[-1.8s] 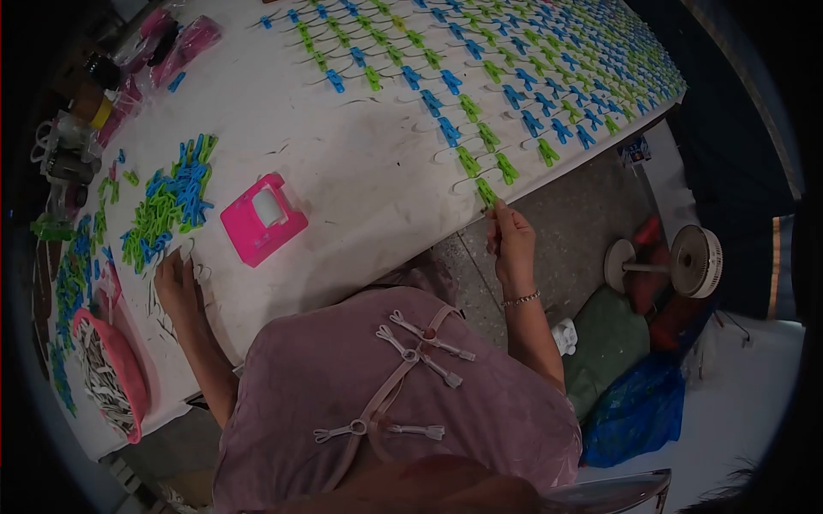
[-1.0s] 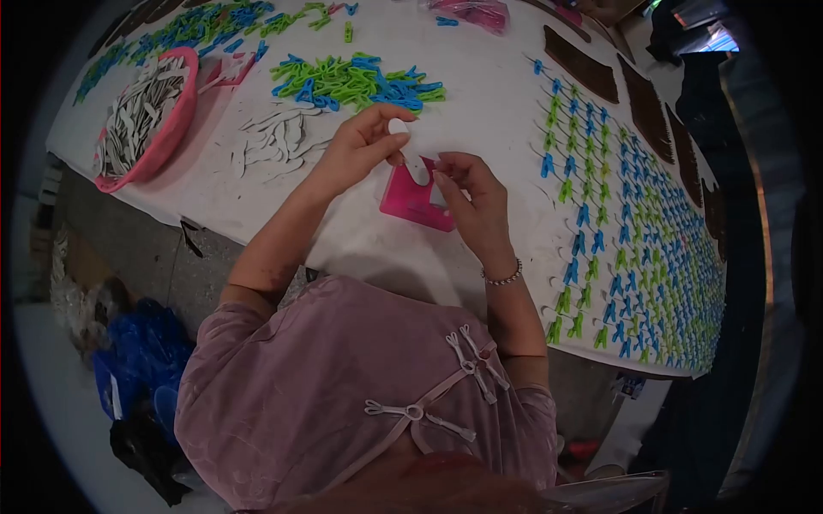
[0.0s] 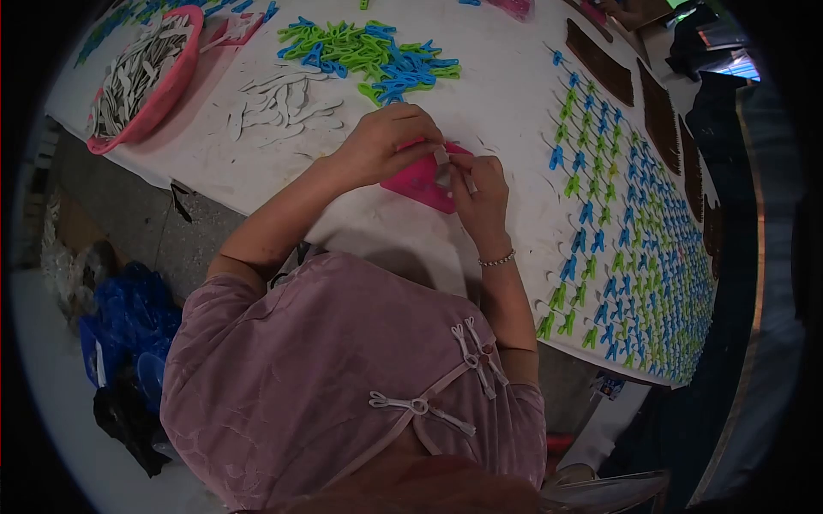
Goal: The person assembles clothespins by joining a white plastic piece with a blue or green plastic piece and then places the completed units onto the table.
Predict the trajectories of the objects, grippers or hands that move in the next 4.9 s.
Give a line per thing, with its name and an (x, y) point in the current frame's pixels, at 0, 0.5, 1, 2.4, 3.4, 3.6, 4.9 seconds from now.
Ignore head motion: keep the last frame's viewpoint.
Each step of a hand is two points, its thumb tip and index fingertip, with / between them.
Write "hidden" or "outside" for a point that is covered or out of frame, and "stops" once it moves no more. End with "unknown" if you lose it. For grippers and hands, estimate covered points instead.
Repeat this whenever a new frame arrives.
white plastic strip: (445, 159) (455, 167) (478, 159) (472, 171) (447, 110) (444, 107) (551, 184)
green clothespin: hidden hidden hidden hidden (454, 85) (480, 113) (557, 186)
left hand: (428, 144)/(435, 139) (426, 157)/(430, 151) (449, 169)/(450, 161) (446, 172)/(455, 156) (428, 129)/(429, 102) (431, 131)/(434, 102) (441, 131)/(442, 93)
right hand: (456, 170)/(454, 159) (474, 182)/(474, 172) (482, 165)/(493, 143) (488, 185)/(494, 159) (474, 87)/(477, 94) (502, 118)/(506, 117) (542, 198)/(552, 196)

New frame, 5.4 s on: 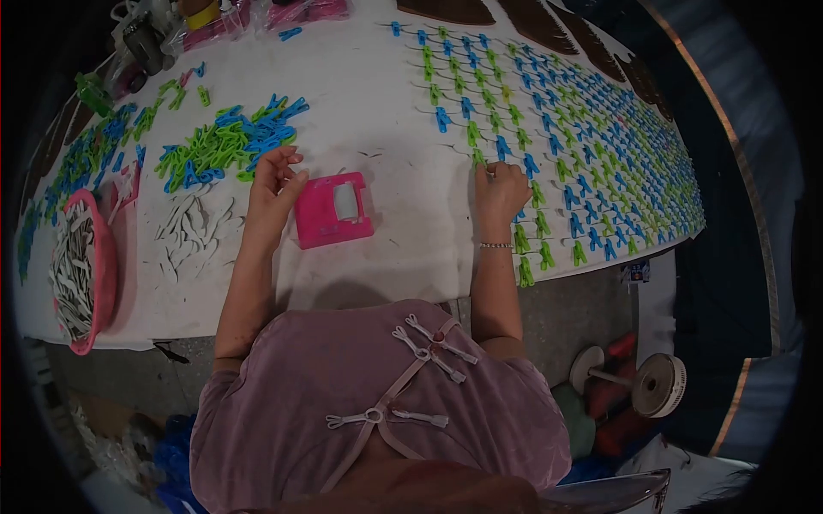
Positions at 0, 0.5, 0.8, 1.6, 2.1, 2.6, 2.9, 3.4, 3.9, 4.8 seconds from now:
green clothespin: (478, 158) (481, 160) (467, 139) stops
white plastic strip: hidden hidden hidden (217, 179) (325, 186) (330, 196) (347, 197) (359, 175) (330, 194) (367, 184)
left hand: (304, 175)/(293, 149) (285, 167)/(275, 144) (214, 190)/(204, 174) (215, 189)/(210, 181) (301, 179)/(301, 167) (303, 204)/(301, 197) (318, 208)/(315, 200) (341, 206)/(339, 197) (319, 205)/(311, 190) (349, 206)/(346, 188)
right hand: (483, 167)/(490, 170) (482, 169)/(493, 171) (444, 172)/(459, 165) (393, 188)/(395, 181) (341, 194)/(335, 181) (346, 199)/(339, 191) (362, 201)/(356, 192) (356, 185)/(353, 164) (341, 203)/(335, 183) (381, 191)/(369, 170)

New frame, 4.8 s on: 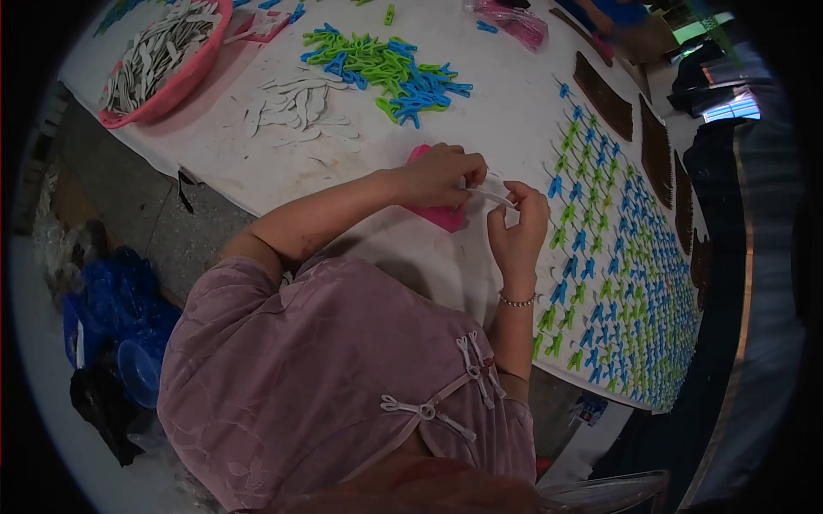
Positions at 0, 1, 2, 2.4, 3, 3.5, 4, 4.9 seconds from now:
white plastic strip: (491, 193) (455, 125) (466, 155) (539, 196) stops
blue clothespin: hidden (475, 109) (476, 173) (549, 206) stops
left hand: (463, 198)/(473, 182) (443, 148)/(444, 123) (449, 179)/(460, 150) (453, 141)/(453, 107) (453, 140)/(451, 112) (449, 136)/(451, 108) (449, 135)/(451, 110) (449, 125)/(452, 102)
right hand: (500, 207)/(507, 185) (483, 116)/(488, 119) (490, 198)/(499, 188) (546, 218)/(552, 223) (549, 216)/(555, 223) (562, 192)/(561, 195) (556, 206)/(563, 205) (518, 223)/(539, 219)

